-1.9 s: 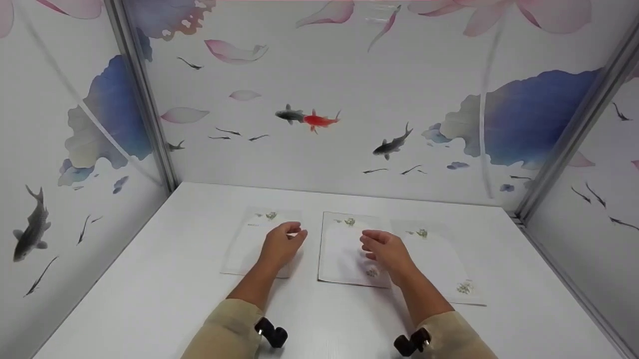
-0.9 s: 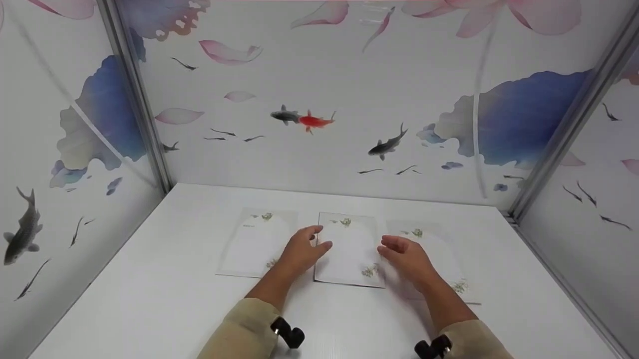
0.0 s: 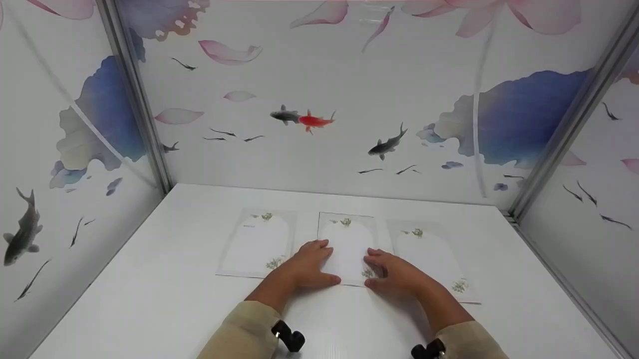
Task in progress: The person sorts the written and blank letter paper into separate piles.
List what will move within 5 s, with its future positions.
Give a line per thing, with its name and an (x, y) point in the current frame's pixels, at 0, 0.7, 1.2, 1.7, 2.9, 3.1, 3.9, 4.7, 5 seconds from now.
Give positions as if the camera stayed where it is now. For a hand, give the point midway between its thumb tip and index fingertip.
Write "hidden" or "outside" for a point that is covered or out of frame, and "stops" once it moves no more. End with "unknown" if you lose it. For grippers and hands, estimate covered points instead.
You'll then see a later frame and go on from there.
white floral letter paper: (349, 249) (349, 248) (349, 247) (350, 246) (349, 245) (350, 245) (354, 248) (397, 246) (415, 247)
left hand: (340, 263) (341, 263) (339, 260) (337, 261) (335, 259) (335, 256) (328, 249) (367, 247) (387, 252)
right hand: (368, 269) (368, 269) (369, 264) (372, 264) (372, 264) (375, 260) (387, 255) (429, 252) (451, 257)

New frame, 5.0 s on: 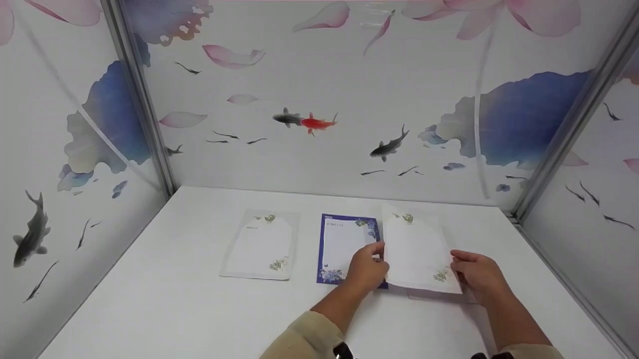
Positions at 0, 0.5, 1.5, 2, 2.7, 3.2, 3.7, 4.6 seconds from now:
white floral letter paper: (417, 248) (435, 259) stops
left hand: (390, 253) (409, 263) (397, 252) (355, 234) (324, 230) (338, 247) (342, 258) (342, 260)
right hand: (454, 258) (472, 265) (453, 249) (412, 239) (378, 237) (372, 253) (366, 263) (366, 266)

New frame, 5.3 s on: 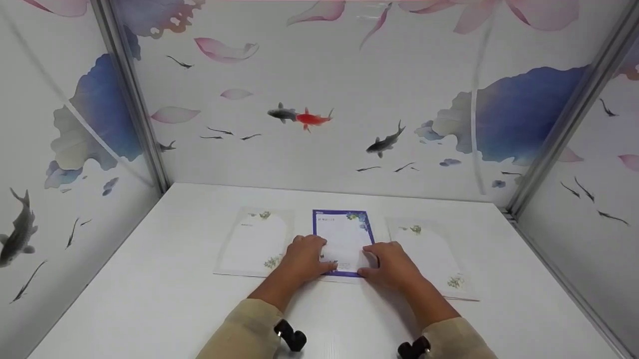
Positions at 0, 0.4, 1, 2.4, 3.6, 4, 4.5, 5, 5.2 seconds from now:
blue-bordered letter paper with writing: (343, 243) (345, 242) (346, 241) (320, 231) (261, 242) stops
left hand: (336, 253) (336, 255) (336, 254) (293, 234) (236, 242) (240, 234) (291, 230) (324, 231) (335, 230)
right hand: (364, 260) (364, 262) (365, 259) (356, 243) (298, 254) (301, 247) (333, 237) (365, 235) (377, 235)

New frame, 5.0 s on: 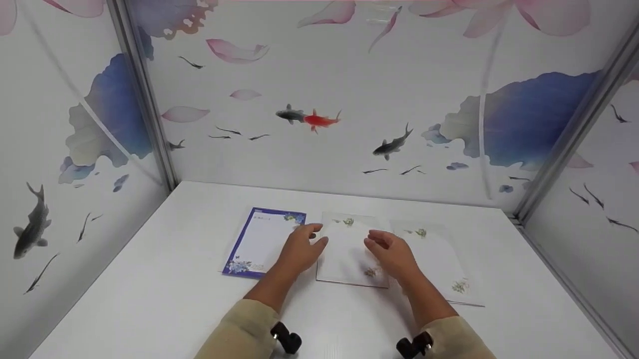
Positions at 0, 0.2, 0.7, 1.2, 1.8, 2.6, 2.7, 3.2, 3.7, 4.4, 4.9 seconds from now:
white floral letter paper: (351, 249) (351, 249) (351, 249) (353, 248) (353, 249) (353, 250) (354, 251) (354, 251) (353, 253) (356, 252) (362, 241)
left hand: (330, 232) (341, 231) (340, 235) (348, 258) (349, 261) (343, 256) (342, 256) (338, 252) (332, 245) (330, 244) (335, 242)
right hand: (371, 236) (382, 238) (379, 240) (365, 263) unknown

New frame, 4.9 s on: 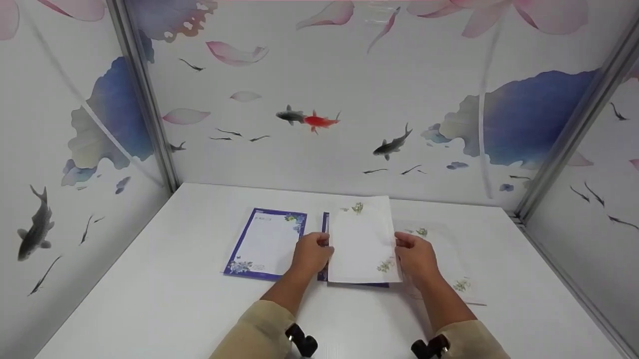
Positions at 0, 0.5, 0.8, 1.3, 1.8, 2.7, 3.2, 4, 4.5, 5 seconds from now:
white floral letter paper: (362, 240) (405, 247) (430, 256) (441, 262) (445, 259) stops
blank blue-bordered letter paper: (326, 225) (326, 225) (326, 225) (326, 225) (326, 225) (326, 225) (326, 225) (362, 247) stops
left hand: (336, 242) (375, 248) (398, 257) (413, 262) (413, 264) (352, 234) (322, 230) (344, 259) unknown
right hand: (400, 241) (440, 248) (464, 258) (474, 261) (474, 260) (414, 241) (385, 236) (372, 264) (372, 271) (373, 266)

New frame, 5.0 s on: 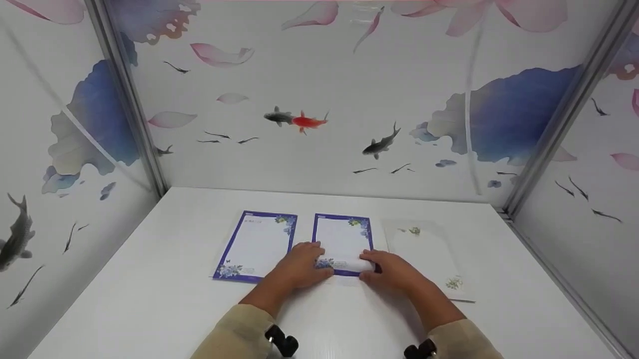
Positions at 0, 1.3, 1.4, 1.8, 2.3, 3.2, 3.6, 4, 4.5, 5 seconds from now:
blank blue-bordered letter paper: (343, 245) (347, 247) (348, 244) (351, 239) (374, 239) (426, 257) stops
left hand: (334, 260) (325, 247) (325, 247) (327, 245) (350, 244) (407, 263) (408, 265) (405, 259) (373, 245) (325, 232)
right hand: (364, 265) (380, 251) (380, 250) (383, 247) (408, 245) (466, 262) (467, 262) (458, 255) (417, 242) (380, 230)

